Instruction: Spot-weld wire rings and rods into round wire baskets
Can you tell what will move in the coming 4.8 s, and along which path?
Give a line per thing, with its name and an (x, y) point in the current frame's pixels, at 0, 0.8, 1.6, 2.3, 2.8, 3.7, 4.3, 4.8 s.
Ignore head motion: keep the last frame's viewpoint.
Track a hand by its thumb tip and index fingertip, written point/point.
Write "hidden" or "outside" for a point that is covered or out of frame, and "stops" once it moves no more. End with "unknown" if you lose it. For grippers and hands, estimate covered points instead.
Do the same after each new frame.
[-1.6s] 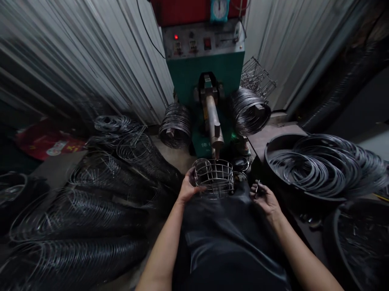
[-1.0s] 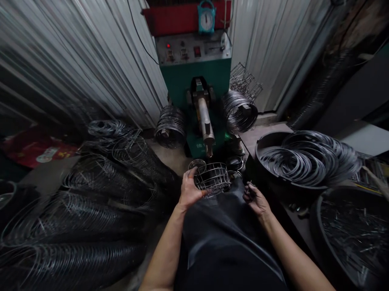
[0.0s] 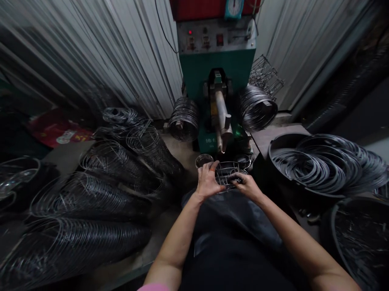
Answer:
round wire basket: (226, 175) (223, 171) (220, 162) (221, 158) (222, 163) (226, 176) (225, 172) (222, 167)
bunch of short metal rods: (236, 179) (230, 174) (229, 159) (243, 188) (254, 185) (232, 182) (231, 178) (229, 166)
left hand: (225, 187)/(219, 162) (222, 179)/(216, 155) (221, 163)/(214, 145) (221, 157)/(210, 141) unknown
right hand: (231, 181)/(228, 180) (228, 176)/(222, 174) (227, 162)/(220, 159) (240, 183)/(240, 181) (249, 182)/(249, 181) (228, 180)/(223, 179) (232, 179)/(221, 174) (229, 168)/(220, 165)

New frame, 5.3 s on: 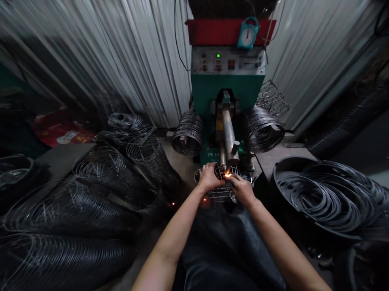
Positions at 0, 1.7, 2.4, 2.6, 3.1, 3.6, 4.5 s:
round wire basket: (220, 185) (220, 191) (228, 202) (228, 201) (227, 203) (227, 204) (223, 194)
bunch of short metal rods: (232, 182) (256, 216) (240, 209) (238, 211) (237, 210) (235, 213) (232, 196)
left hand: (224, 182)/(218, 164) (215, 203)/(204, 178) (225, 213)/(222, 183) (226, 212)/(222, 183) (227, 212)/(223, 184) (226, 214)/(223, 185) (223, 197)/(221, 172)
right hand: (231, 183)/(224, 177) (246, 218)/(243, 211) (234, 208)/(227, 206) (233, 215)/(227, 203) (232, 214)/(225, 202) (232, 214)/(224, 206) (228, 197)/(222, 194)

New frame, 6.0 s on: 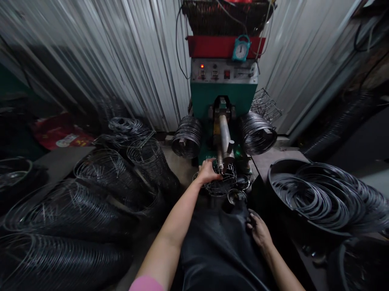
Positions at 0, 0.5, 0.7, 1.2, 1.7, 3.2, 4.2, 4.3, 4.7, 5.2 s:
round wire basket: (219, 178) (219, 178) (218, 178) (222, 197) (222, 198) (219, 184) (218, 177) (216, 179) (217, 179) (213, 189)
bunch of short metal rods: (250, 221) (262, 215) (255, 229) (234, 201) (231, 205) (230, 181) (252, 214) (252, 212) (254, 215) (256, 234)
right hand: (250, 213)/(251, 210) (254, 212)/(253, 209) (248, 224)/(246, 222) (231, 207)/(227, 199) (227, 208)/(222, 202) (225, 183)/(221, 181) (250, 206)/(251, 205) (250, 204)/(251, 202) (254, 207)/(254, 206) (250, 231)/(248, 228)

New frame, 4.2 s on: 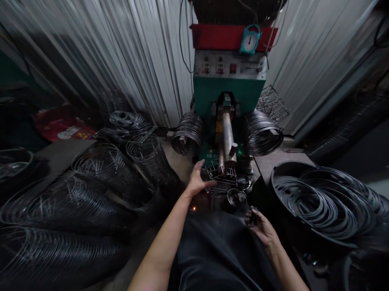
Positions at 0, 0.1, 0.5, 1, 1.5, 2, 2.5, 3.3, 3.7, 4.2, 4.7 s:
round wire basket: (219, 178) (216, 180) (217, 180) (213, 191) (226, 204) (227, 204) (224, 197) (218, 186) (220, 180) (224, 187) (223, 190)
bunch of short metal rods: (253, 218) (253, 217) (254, 219) (256, 239) (244, 227) (232, 214) (230, 205) (230, 186) (249, 209) (257, 237) (266, 230)
left hand: (215, 183)/(206, 162) (211, 185)/(199, 168) (210, 186)/(201, 172) (205, 198)/(196, 179) (222, 213)/(218, 189) (222, 214)/(219, 186) (220, 205)/(217, 178) (222, 185)/(215, 165) (221, 179)/(214, 161) (222, 187)/(216, 166) (224, 193)/(216, 170)
right hand: (251, 210)/(252, 209) (251, 208)/(252, 206) (255, 211)/(255, 211) (249, 236)/(247, 233) (240, 227)/(236, 221) (230, 214)/(223, 209) (227, 206)/(220, 202) (227, 185)/(222, 181) (249, 202)/(246, 202) (256, 222)/(255, 223) (255, 221)/(252, 218)

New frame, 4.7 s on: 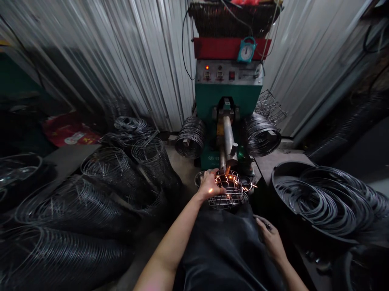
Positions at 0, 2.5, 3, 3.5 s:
round wire basket: (225, 189) (209, 203) (215, 232) (219, 245)
bunch of short metal rods: (266, 226) (231, 200) (241, 232) (316, 203)
left hand: (225, 192)/(218, 170) (155, 199)/(154, 198) (181, 222)/(188, 207) (207, 230)/(203, 217)
right hand: (256, 218)/(253, 216) (223, 201)/(225, 200) (235, 223)/(235, 232) (309, 200)/(317, 199)

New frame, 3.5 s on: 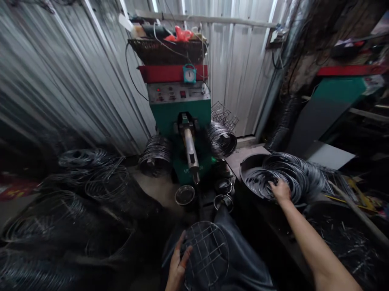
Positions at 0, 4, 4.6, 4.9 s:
bunch of short metal rods: (274, 183) (225, 213) (224, 227) (224, 226)
large wire ring: hidden (205, 254) (165, 271) (165, 271)
left hand: (188, 245)/(184, 233) (150, 230)/(156, 223) (179, 252)/(179, 242) (180, 255)/(179, 241)
right hand: (269, 182)/(274, 179) (220, 215)/(217, 212) (217, 227)/(216, 225) (218, 228)/(216, 224)

